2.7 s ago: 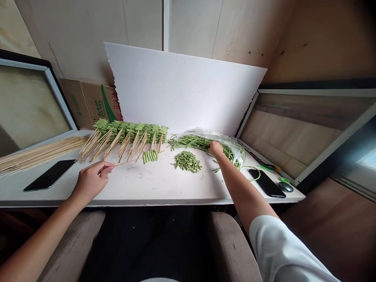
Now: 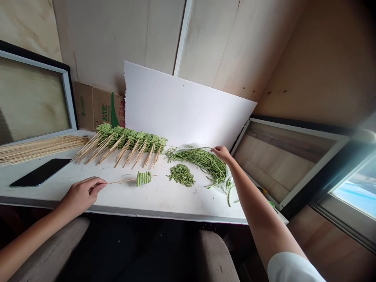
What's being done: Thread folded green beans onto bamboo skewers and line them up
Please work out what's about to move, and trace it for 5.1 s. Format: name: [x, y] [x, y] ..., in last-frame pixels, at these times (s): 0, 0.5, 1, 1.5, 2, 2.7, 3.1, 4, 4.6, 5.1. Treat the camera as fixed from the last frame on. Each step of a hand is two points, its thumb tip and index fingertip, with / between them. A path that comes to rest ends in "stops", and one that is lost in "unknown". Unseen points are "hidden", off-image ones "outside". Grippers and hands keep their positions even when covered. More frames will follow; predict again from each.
bamboo skewer threaded with green bean pieces: [141, 179] [138, 179] [134, 180] [89, 184] stops
long green bean: [214, 149] [214, 131] [191, 121] [168, 140] [153, 164] [149, 178] [103, 184] [106, 184] [102, 181] [103, 180]
right hand: [212, 149]/[212, 153] [217, 129]/[215, 135] [194, 121]/[192, 126] [172, 140]/[169, 145] [154, 167]/[155, 170] [168, 175]/[168, 177] [141, 180]/[141, 172] [142, 181]/[141, 179] [140, 180]/[143, 183] [143, 181]/[142, 188]

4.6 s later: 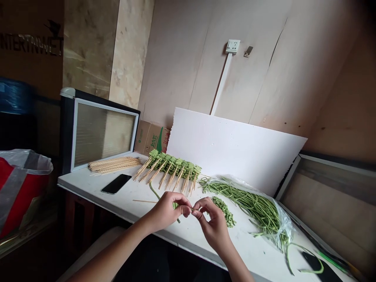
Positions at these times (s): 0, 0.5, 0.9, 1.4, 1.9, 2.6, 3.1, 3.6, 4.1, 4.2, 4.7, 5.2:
long green bean: [164, 202] [165, 201] [168, 203] [176, 210] [175, 210] [177, 212] [179, 211] [177, 203] [176, 203] [176, 204] [163, 203] [165, 195]
left hand: [192, 207]/[192, 211] [189, 211]/[191, 215] [197, 212]/[193, 215] [192, 203]/[187, 207] [187, 196]/[185, 199] [193, 202]/[188, 195] [196, 210]/[192, 199] [195, 206]/[194, 203] [195, 205]/[193, 204] [195, 205]/[193, 206] [187, 213]/[188, 222] [186, 197]/[189, 197]
right hand: [193, 208]/[194, 212] [195, 210]/[194, 216] [197, 211]/[196, 217] [194, 213]/[195, 213] [226, 197]/[228, 203] [216, 197]/[213, 197] [200, 205]/[196, 201] [198, 206]/[196, 201] [195, 208]/[194, 206] [195, 208]/[195, 207] [192, 217]/[194, 224] [198, 214]/[198, 214]

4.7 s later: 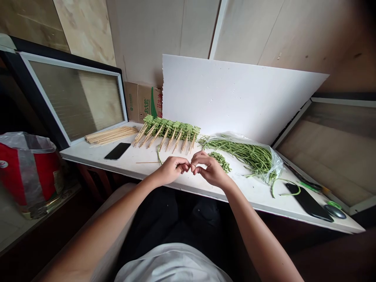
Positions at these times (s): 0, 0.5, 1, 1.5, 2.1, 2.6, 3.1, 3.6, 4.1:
long green bean: [161, 161] [162, 154] [161, 160] [174, 161] [173, 163] [165, 160] [164, 160] [167, 160] [173, 163]
left hand: [186, 166]/[187, 173] [183, 153]/[187, 153] [190, 163]/[191, 153] [190, 163]/[188, 161] [191, 163]/[190, 166] [182, 166]/[185, 172] [185, 161]/[190, 161] [186, 166]/[189, 160] [189, 164]/[189, 161]
right hand: [190, 168]/[191, 174] [198, 167]/[198, 167] [187, 165]/[185, 162] [199, 154]/[197, 155] [193, 160]/[191, 162] [190, 171]/[191, 176] [197, 166]/[201, 169] [202, 156]/[201, 165] [193, 159]/[192, 160]

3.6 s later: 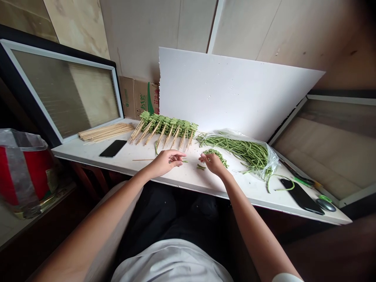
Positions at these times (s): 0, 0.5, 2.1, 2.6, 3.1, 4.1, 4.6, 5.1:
long green bean: [164, 157] [171, 160] [163, 158] [165, 158] [166, 157] [164, 158] [162, 158] [156, 159]
left hand: [184, 163]/[187, 157] [187, 161]/[187, 158] [186, 160]/[185, 162] [184, 159]/[189, 153] [186, 159]/[187, 159] [185, 160]/[187, 160] [185, 163]/[186, 168] [181, 157]/[180, 160]
right hand: [200, 153]/[199, 162] [191, 156]/[190, 157] [198, 164]/[199, 165] [194, 155]/[193, 159] [189, 158]/[190, 157] [189, 158]/[190, 159] [188, 161]/[188, 164] [195, 157]/[194, 158]

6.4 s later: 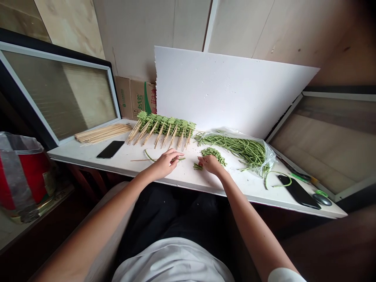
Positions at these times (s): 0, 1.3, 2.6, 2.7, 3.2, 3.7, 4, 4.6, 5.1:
long green bean: [160, 160] [153, 160] [153, 160] [153, 160] [154, 159] [175, 156] [178, 158] [147, 154] [167, 156]
left hand: [178, 160]/[185, 156] [179, 161]/[183, 166] [181, 158]/[183, 157] [180, 158]/[183, 158] [180, 157]/[187, 151] [177, 155]/[180, 155] [173, 157]/[183, 160] [171, 153]/[178, 157] [174, 154]/[179, 156]
right hand: [198, 156]/[199, 166] [183, 161]/[184, 164] [196, 157]/[200, 163] [197, 153]/[199, 160] [182, 162]/[183, 159] [184, 158]/[185, 154] [185, 157]/[184, 160] [188, 156]/[189, 156] [193, 160]/[198, 164]

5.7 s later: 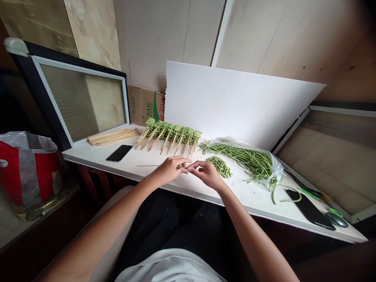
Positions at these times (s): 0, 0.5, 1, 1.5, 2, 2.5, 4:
long green bean: [181, 166] [184, 164] [187, 168] [175, 164] [153, 164] [161, 166] [174, 164]
left hand: [188, 169]/[193, 163] [188, 164]/[189, 163] [189, 168]/[191, 171] [178, 165]/[182, 171] [181, 163]/[183, 165] [180, 165]/[191, 159] [181, 166]/[184, 168]
right hand: [189, 168]/[188, 171] [192, 166]/[193, 164] [191, 168]/[192, 169] [204, 164]/[204, 164] [200, 169]/[200, 171] [194, 165]/[193, 165] [197, 165]/[198, 166]

